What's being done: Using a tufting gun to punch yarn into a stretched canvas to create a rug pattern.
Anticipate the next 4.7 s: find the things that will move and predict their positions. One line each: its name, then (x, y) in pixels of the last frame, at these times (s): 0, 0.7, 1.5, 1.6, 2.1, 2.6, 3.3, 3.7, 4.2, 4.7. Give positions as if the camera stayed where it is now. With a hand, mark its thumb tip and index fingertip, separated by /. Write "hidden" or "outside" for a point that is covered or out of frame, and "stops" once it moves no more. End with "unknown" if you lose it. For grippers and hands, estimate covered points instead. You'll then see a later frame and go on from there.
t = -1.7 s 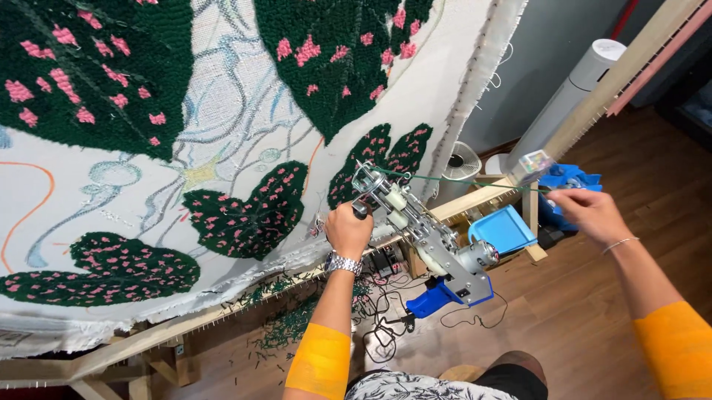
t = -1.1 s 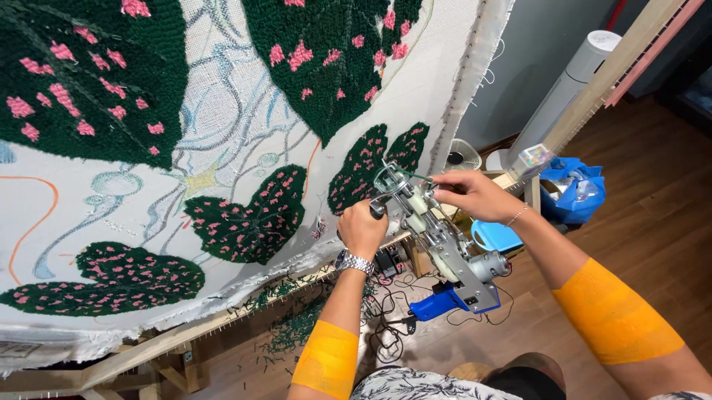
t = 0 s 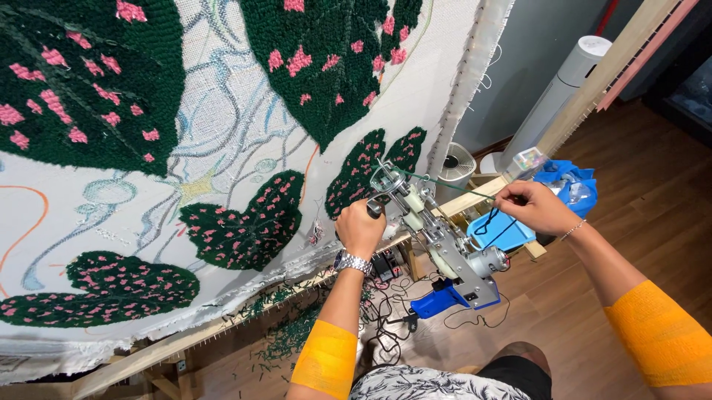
tufting gun with blue handle: (443, 244) (455, 238) (500, 215) (499, 210) (503, 198) (519, 178) (528, 133) (519, 151) (520, 165) (489, 173)
dark green yarn strand: (462, 191) (406, 169) (407, 139) (407, 136) (401, 127) (428, 114) (425, 167) (421, 182) (428, 187) (409, 199)
left hand: (376, 208)/(375, 214) (384, 205)/(378, 216) (422, 185)/(419, 193) (417, 182)/(414, 190) (414, 173)/(410, 184) (436, 173)/(420, 187) (436, 135)/(434, 125) (435, 150)/(432, 151) (431, 160)/(433, 155) (416, 166)/(414, 164)
right hand: (498, 204)/(498, 207) (491, 238)/(479, 234) (493, 234)/(466, 216) (521, 232)/(487, 217) (539, 256)/(510, 230) (559, 216)/(522, 224) (569, 172)/(536, 180) (557, 187)/(527, 195) (546, 203)/(522, 207) (509, 211)/(498, 212)

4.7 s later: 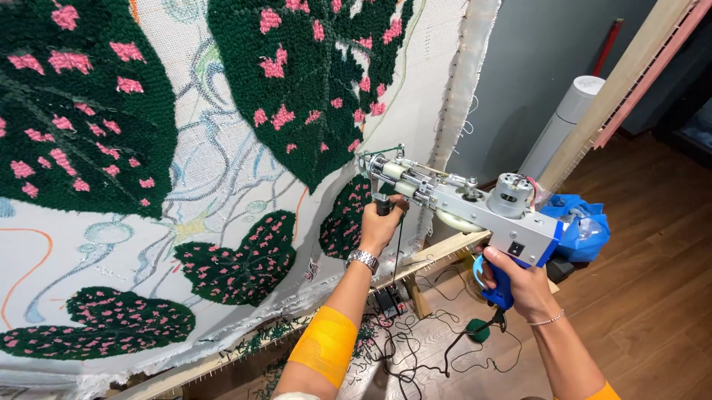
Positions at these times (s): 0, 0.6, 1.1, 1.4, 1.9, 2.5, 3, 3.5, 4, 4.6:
tufting gun with blue handle: (472, 211) (470, 211) (471, 211) (467, 209) (435, 217) (424, 216) (435, 219) (464, 226) (470, 224) (461, 227)
dark green yarn strand: (399, 236) (400, 237) (401, 236) (399, 236) (387, 245) (383, 242) (379, 245) (396, 238) (401, 239) (392, 245)
left hand: (405, 204)/(404, 202) (404, 204)/(403, 201) (404, 202)/(403, 201) (403, 202)/(401, 200) (388, 193)/(383, 197) (380, 188)/(374, 198) (387, 194)/(383, 195) (399, 197)/(389, 185) (405, 201)/(404, 204) (405, 213)/(397, 223)
right hand: (488, 251)/(480, 250) (486, 250)/(477, 251) (486, 250)/(477, 250) (482, 248)/(474, 250) (442, 258)/(449, 260) (424, 263)/(428, 268) (436, 266)/(436, 270) (469, 275)/(466, 273) (478, 272)/(472, 266) (470, 275)/(464, 266)

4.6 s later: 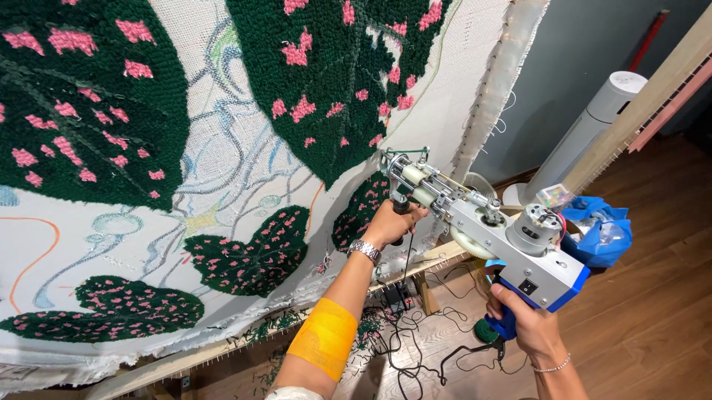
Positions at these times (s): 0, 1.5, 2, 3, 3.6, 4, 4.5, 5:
tufting gun with blue handle: (487, 233) (450, 218) (477, 228) (484, 227) (471, 225) (482, 233) (517, 239) (500, 232)
dark green yarn strand: (409, 244) (402, 246) (413, 240) (421, 243) (417, 238) (419, 244) stops
left hand: (427, 212)/(416, 221) (408, 180)/(407, 183) (421, 197)/(416, 192) (422, 205)/(418, 206) (417, 200)/(408, 200) (424, 208)/(419, 195) (441, 210)/(436, 213) (432, 214)/(428, 218)
right hand: (495, 287)/(489, 276) (454, 271)/(452, 267) (483, 287)/(484, 293) (492, 286)/(488, 276) (478, 282)/(473, 271) (488, 292)/(480, 281) (527, 298)/(514, 283) (509, 289)/(499, 279)

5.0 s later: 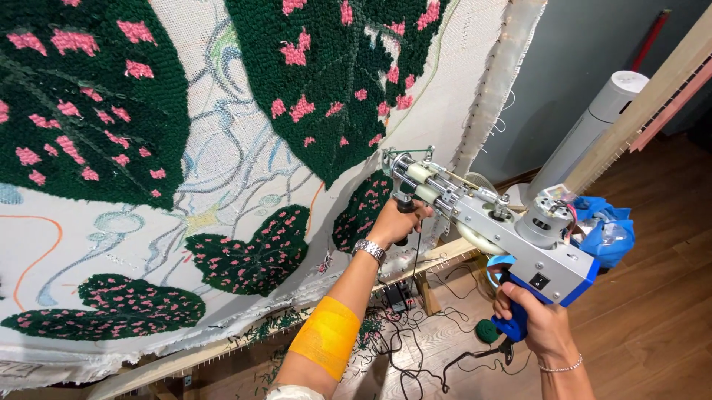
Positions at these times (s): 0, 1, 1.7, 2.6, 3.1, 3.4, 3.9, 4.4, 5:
tufting gun with blue handle: (498, 229) (454, 219) (464, 220) (492, 233) (486, 228) (463, 225) (450, 218) (469, 220) (512, 232)
dark green yarn strand: (418, 244) (399, 242) (412, 239) (415, 243) (410, 240) (408, 237) (411, 243) (403, 239) (420, 235)
left hand: (431, 211)/(427, 216) (407, 190)/(404, 191) (414, 194)/(409, 189) (430, 210)/(416, 210) (426, 206)/(415, 204) (417, 195)/(415, 188) (408, 186)/(407, 186) (412, 191)/(407, 188) (435, 192)/(433, 198)
right hand: (507, 286)/(497, 275) (454, 276)/(449, 271) (463, 281)/(456, 271) (499, 292)/(499, 290) (494, 288)/(495, 287) (473, 285)/(476, 280) (453, 281)/(454, 274) (468, 284)/(469, 288) (518, 295)/(507, 274)

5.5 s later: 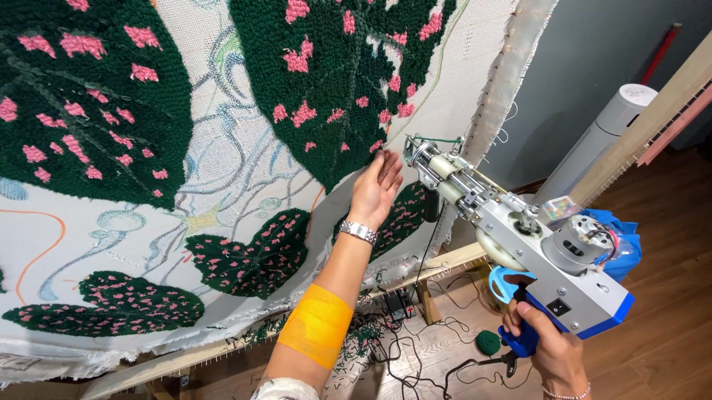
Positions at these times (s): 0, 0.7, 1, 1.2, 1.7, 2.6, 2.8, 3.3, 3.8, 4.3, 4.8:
tufting gun with blue handle: (521, 243) (508, 241) (508, 241) (509, 241) (505, 238) (499, 237) (505, 241) (503, 241) (505, 241) (491, 236) (459, 224)
dark green yarn strand: (431, 239) (416, 245) (416, 248) (413, 248) (415, 250) (415, 249) (415, 250) (414, 250) (415, 249) (415, 245) (403, 247)
left hand: (377, 157)/(388, 153) (431, 210)/(425, 212) (432, 213)/(428, 211) (426, 213)/(428, 209) (428, 219)/(426, 223) (432, 216)/(425, 215) (435, 219)/(429, 216) (433, 218)/(427, 215) (432, 219)/(428, 215) (428, 211)/(424, 213) (412, 194)/(410, 198)
right hand: (523, 305)/(511, 282) (515, 303)/(505, 283) (516, 300)/(507, 286) (517, 300)/(506, 283) (513, 299)/(507, 289) (504, 297)/(494, 278) (512, 303)/(500, 284) (510, 300)/(503, 284) (511, 304)/(498, 281) (500, 296)/(493, 281) (463, 287)/(460, 280)

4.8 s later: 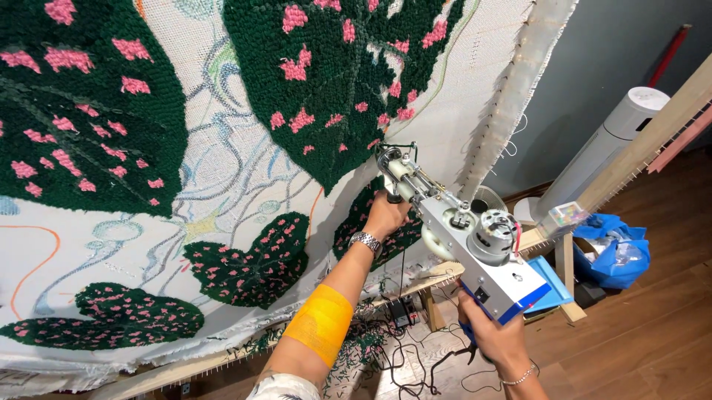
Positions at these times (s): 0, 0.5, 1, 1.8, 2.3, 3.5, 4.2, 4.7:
tufting gun with blue handle: (458, 231) (460, 228) (509, 249) (494, 241) (472, 229) (494, 237) (503, 246) (496, 241)
dark green yarn strand: (403, 253) (405, 253) (415, 252) (417, 253) (412, 252) (437, 240) (424, 252) (421, 252)
left hand: (411, 200)/(410, 204) (410, 194)/(409, 200) (429, 209)/(426, 215) (424, 214)/(425, 216) (420, 203)/(414, 206) (430, 207)/(422, 210) (437, 221)/(428, 228) (434, 223)/(425, 226)
right hand: (463, 296)/(460, 288) (460, 293)/(459, 286) (512, 314)/(505, 302) (505, 308)/(497, 292) (479, 296)/(479, 297) (494, 305)/(492, 302) (509, 313)/(500, 294) (504, 309)/(499, 288)

